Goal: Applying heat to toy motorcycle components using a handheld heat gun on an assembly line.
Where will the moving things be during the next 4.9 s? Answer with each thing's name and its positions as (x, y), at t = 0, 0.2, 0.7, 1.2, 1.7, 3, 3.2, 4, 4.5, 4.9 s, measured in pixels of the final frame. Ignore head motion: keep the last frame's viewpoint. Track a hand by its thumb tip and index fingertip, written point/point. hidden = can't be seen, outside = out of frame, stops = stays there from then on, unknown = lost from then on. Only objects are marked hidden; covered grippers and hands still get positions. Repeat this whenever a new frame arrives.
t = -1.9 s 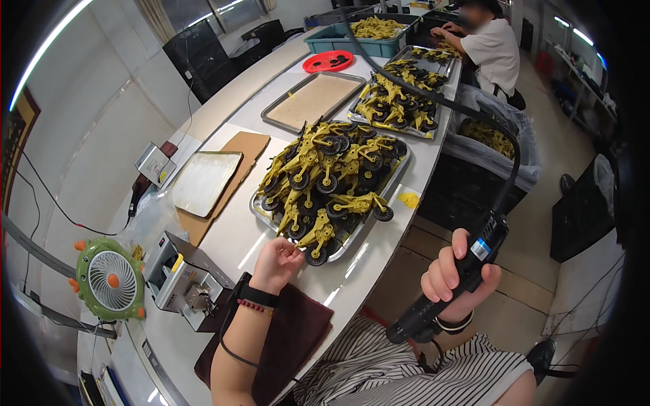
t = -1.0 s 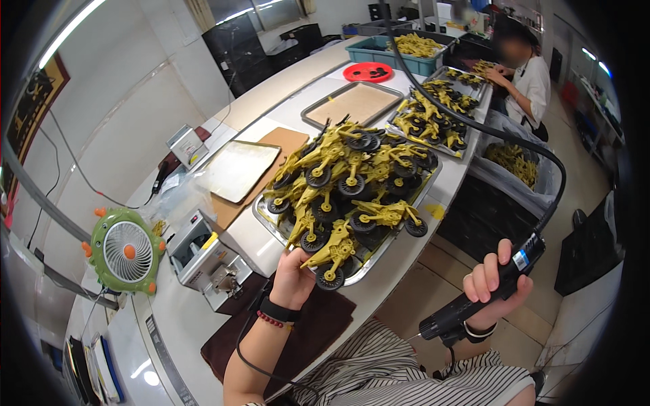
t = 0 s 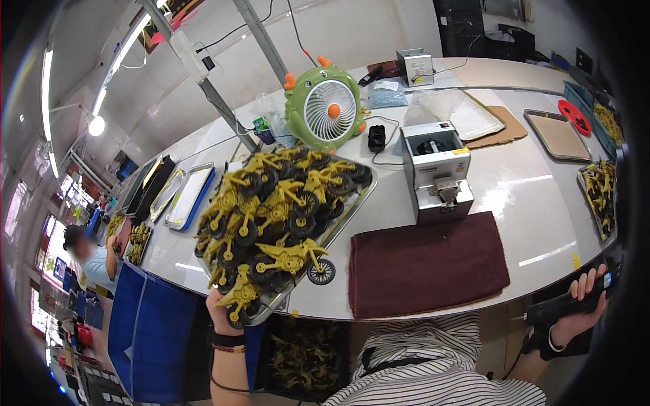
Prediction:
black corded electric screwdriver: (571, 299) (566, 292) (560, 286) (550, 276) (549, 274) (545, 278) (545, 280) (552, 286) stops
metal tray heaped with yellow toy motorcycles: (279, 225) (284, 234) (288, 223) (296, 209) stops
yellow toy motorcycle: hidden hidden hidden hidden hidden hidden hidden (445, 257) (401, 284) (402, 273)
yellow toy motorcycle: hidden hidden hidden hidden hidden hidden hidden (464, 248) (399, 272) (468, 276)
left hand: (226, 284)/(234, 274) (236, 287)/(241, 275) (241, 267)/(248, 257) (245, 237)/(214, 209) (265, 218)/(251, 191) (288, 264)/(293, 233) (275, 262)/(276, 239) (441, 258)/(444, 231) (396, 291)/(392, 261) (456, 293)/(463, 246)
right hand: (599, 290)/(599, 273) (597, 277)/(596, 260) (590, 270)/(590, 251) (577, 261)/(577, 244) (574, 260)/(570, 247) (573, 267)/(567, 252) (575, 272)/(568, 256) (579, 282)/(572, 266) (576, 287)/(570, 271) (577, 288)/(572, 271)

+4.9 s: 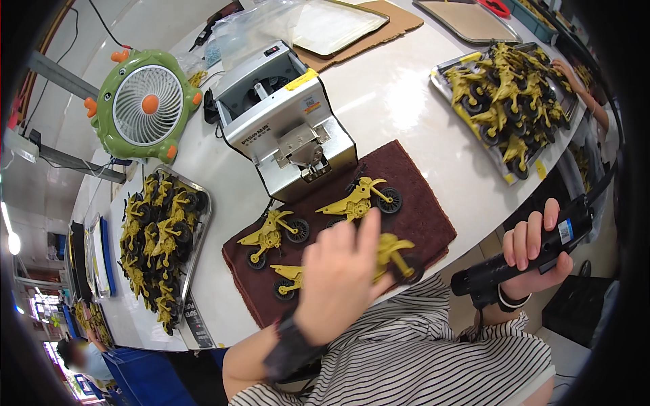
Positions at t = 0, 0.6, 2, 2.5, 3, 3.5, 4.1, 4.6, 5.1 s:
black corded electric screwdriver: (523, 254) (492, 234) (476, 217) (317, 105) (290, 113) (372, 110) (350, 103) (339, 154) (364, 167)
yellow toy motorcycle: (384, 254) (377, 234) stops
left hand: (378, 274)/(362, 216) (303, 270)/(274, 224) (375, 277)/(374, 219) (378, 249)/(389, 208) (380, 252)/(383, 204) (378, 254)/(371, 200) (379, 253)/(372, 202) (381, 254)/(373, 206) (382, 253)/(371, 214)
right hand: (564, 257)/(551, 222) (522, 242)/(502, 204) (533, 239)/(519, 177) outside (233, 33)/(248, 15) (365, 94)/(351, 51) outside (347, 113)/(307, 58) (344, 171)/(357, 118)

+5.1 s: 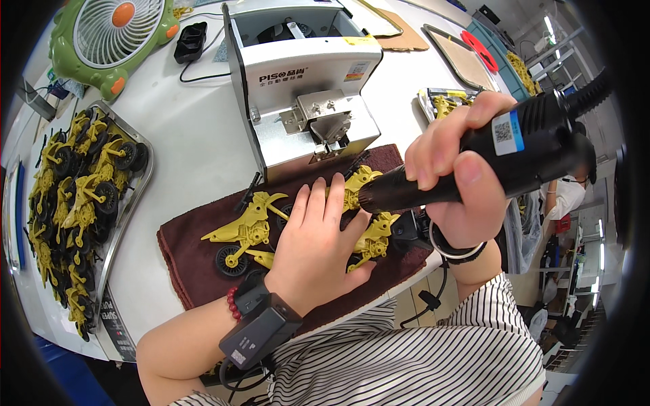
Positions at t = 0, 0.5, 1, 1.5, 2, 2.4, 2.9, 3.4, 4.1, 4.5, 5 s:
black corded electric screwdriver: (477, 162) (471, 83) (515, 171) (488, 165) (451, 75) (470, 116) (444, 180) (481, 164) (448, 122) (415, 118) (477, 102)
left hand: (368, 261)/(365, 216) (367, 257)/(369, 204) (367, 258)/(371, 205) (364, 259)/(371, 205) (369, 257)/(376, 207) (409, 253)/(395, 207) (405, 231)/(397, 177) (405, 256)/(396, 192) (403, 250)/(392, 187) (407, 249)/(394, 200) (403, 246)/(388, 188)
right hand: (465, 160)/(472, 112) (568, 46)/outside (554, 161)/(547, 110) (495, 147)/(505, 116) unknown

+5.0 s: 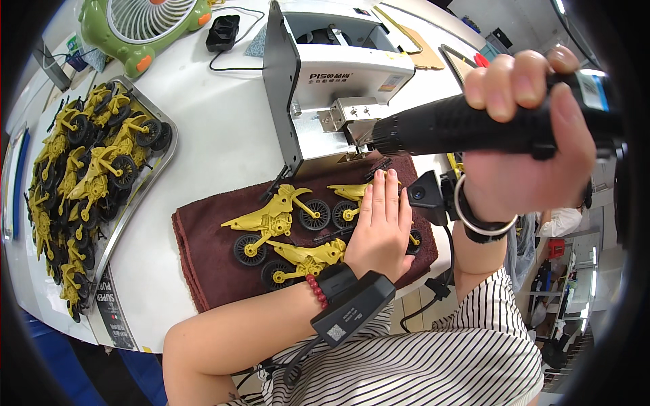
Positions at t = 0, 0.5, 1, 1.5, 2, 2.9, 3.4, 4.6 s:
black corded electric screwdriver: (498, 122) (524, 224) (497, 251) (537, 199) (489, 112) (469, 104) (515, 214) (524, 161)
left hand: (409, 251)/(401, 194) (372, 263)/(373, 227) (373, 266)/(366, 238) (374, 264)/(368, 246) (377, 261)/(368, 241) (373, 263)/(365, 242) (375, 262)/(368, 241) (369, 259)/(366, 240)
right hand: (567, 109)/(554, 55) (578, 239)/(584, 192) (519, 275)/(532, 234) (614, 223)/(612, 179) (545, 89)/(525, 49) (542, 42)/(507, 21) (539, 223)/(539, 176) (616, 161)/(602, 119)

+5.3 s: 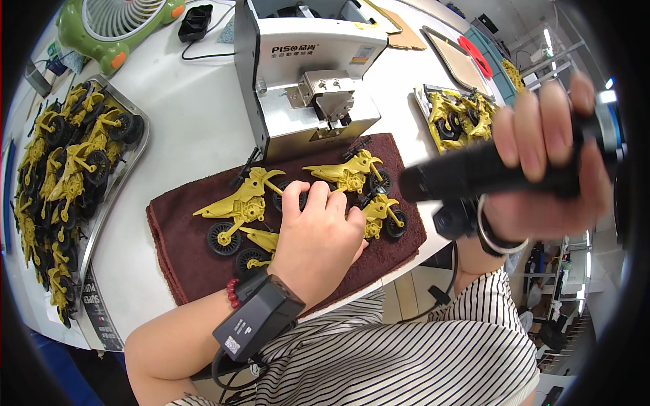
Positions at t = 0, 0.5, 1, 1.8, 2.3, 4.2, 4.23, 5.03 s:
black corded electric screwdriver: (513, 162) (498, 213) (491, 202) (433, 57) (468, 248) (403, 50) (405, 48) (412, 192)
left hand: (356, 246)/(350, 223) (351, 243)/(347, 220) (346, 242)/(342, 223) (408, 290)/(409, 255) (403, 252)/(401, 215) unknown
right hand: (591, 153)/(568, 91) (531, 230)/(534, 183) (531, 221)/(530, 171) outside (506, 293)/(534, 214) outside outside (453, 211)/(447, 122)

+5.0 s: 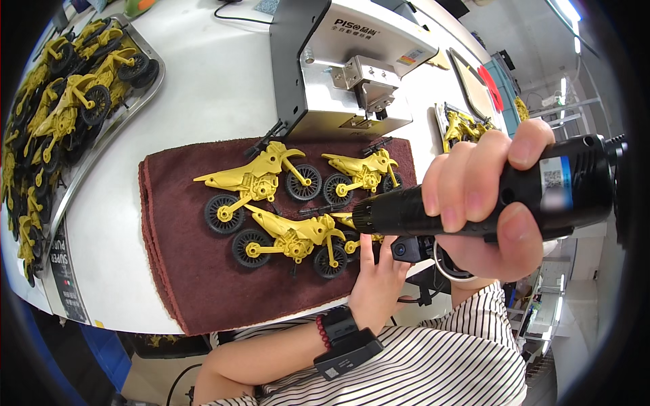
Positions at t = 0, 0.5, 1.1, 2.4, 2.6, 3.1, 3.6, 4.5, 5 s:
black corded electric screwdriver: (487, 198) (526, 187) (507, 83) (444, 291) (439, 288) (433, 302) (542, 161) (527, 82) (502, 72)
left hand: (405, 301)/(409, 245) (409, 297)/(415, 240) (296, 279)/(306, 231) (293, 267)/(291, 229) (294, 267)/(288, 229) (296, 267)/(291, 227) (290, 268)/(285, 229) (292, 264)/(284, 227) unknown

